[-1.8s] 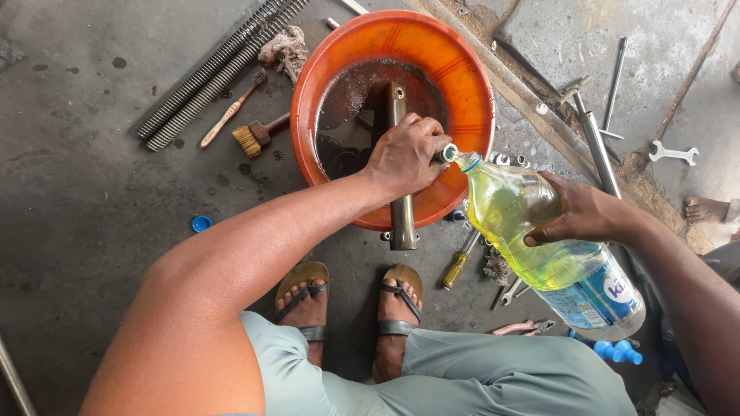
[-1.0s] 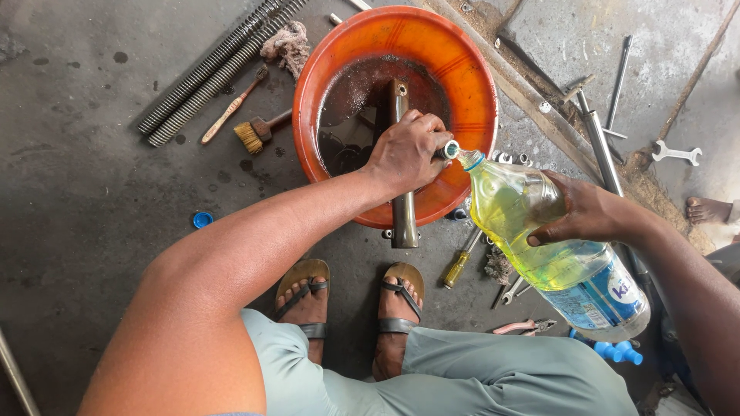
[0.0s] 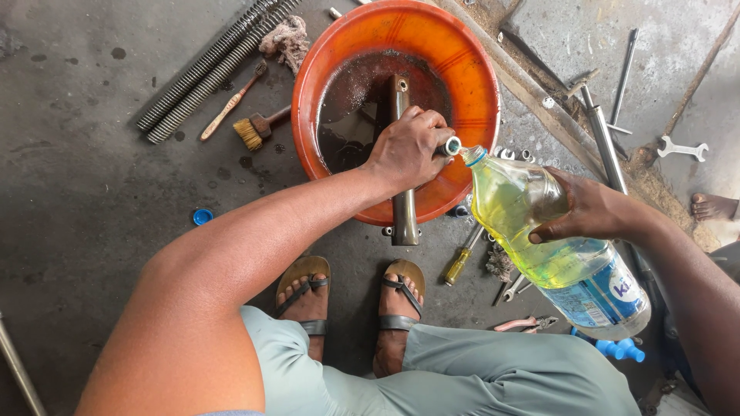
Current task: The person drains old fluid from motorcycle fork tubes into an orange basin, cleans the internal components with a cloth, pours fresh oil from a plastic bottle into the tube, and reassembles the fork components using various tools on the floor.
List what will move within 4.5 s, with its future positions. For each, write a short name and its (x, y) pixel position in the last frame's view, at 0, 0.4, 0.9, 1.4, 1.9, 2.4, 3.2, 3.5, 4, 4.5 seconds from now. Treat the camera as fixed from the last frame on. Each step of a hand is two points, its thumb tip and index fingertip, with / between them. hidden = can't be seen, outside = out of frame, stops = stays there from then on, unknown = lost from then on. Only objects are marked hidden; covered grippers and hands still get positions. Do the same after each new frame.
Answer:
large clear plastic bottle with blue label: (553, 244) (552, 244) (548, 244) (547, 246) (542, 246) (545, 207) (544, 200) (522, 195) (640, 189) (640, 189)
small beige squeeze bottle: (441, 149) (441, 149) (442, 151) (443, 152) (443, 153) (441, 137) (406, 120) (395, 106) (429, 117) (423, 144)
left hand: (446, 160)/(448, 139) (447, 160)/(450, 138) (448, 164)/(451, 140) (449, 164)/(453, 142) (449, 164)/(453, 143) (451, 150)/(452, 126) (427, 134)/(425, 109) (414, 118)/(413, 92) (450, 132)/(447, 105) (218, 143)/(202, 119)
right hand: (530, 239)/(527, 180) (528, 238)/(525, 181) (524, 239)/(522, 181) (521, 240)/(520, 183) (518, 241)/(516, 184) (542, 235)/(549, 181) (516, 209)/(574, 203) (516, 227)/(565, 220) (430, 194)/(469, 149) (398, 170)/(443, 132)

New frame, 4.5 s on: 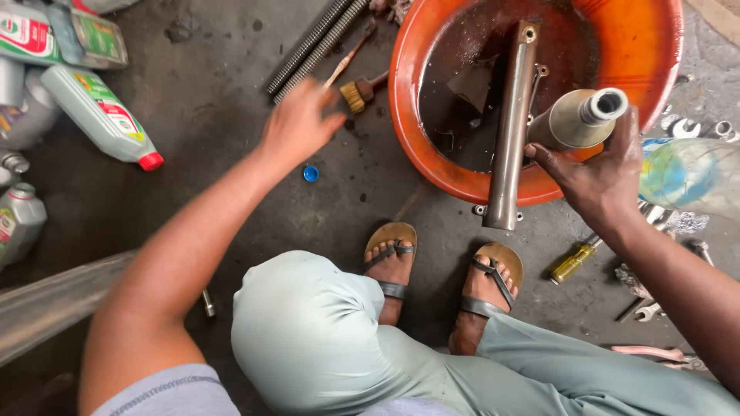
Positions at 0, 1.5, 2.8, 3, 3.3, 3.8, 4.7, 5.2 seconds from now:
small beige squeeze bottle: (575, 120) (602, 112) (634, 109) (653, 96) (656, 67) (634, 59) (596, 93) (475, 59)
dark blue nozzle cap: hidden hidden (715, 110) outside outside (721, 63) (652, 98) (503, 58)
left hand: (349, 119)/(338, 98) (597, 158)/(652, 70) (650, 142)/(686, 82) (669, 129)/(705, 65) (675, 103)/(712, 35) (655, 98)/(684, 33) (612, 118)/(630, 66) (483, 98)/(489, 40)
right hand: (533, 152)/(608, 104) (566, 146)/(645, 79) (683, 134)/(718, 95) (698, 115)/outside (733, 81)/outside (674, 98)/(728, 20) (633, 131)/(637, 86) (642, 122)/(738, 21)

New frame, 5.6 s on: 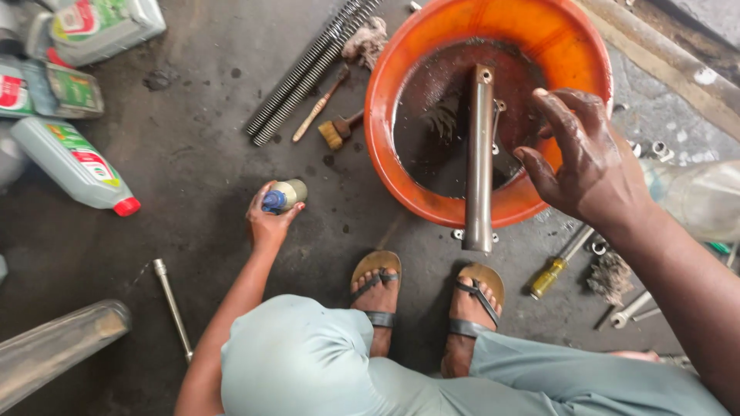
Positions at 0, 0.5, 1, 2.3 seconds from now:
large clear plastic bottle with blue label: (700, 199) (700, 199) (700, 199) (716, 217)
small beige squeeze bottle: (288, 193) (333, 185) stops
dark blue nozzle cap: (273, 202) (295, 194) (316, 186) (316, 186)
left hand: (306, 204)/(272, 176) (415, 95)/(425, 100) outside outside
right hand: (525, 155)/(544, 94) (510, 177)/(506, 140) outside outside

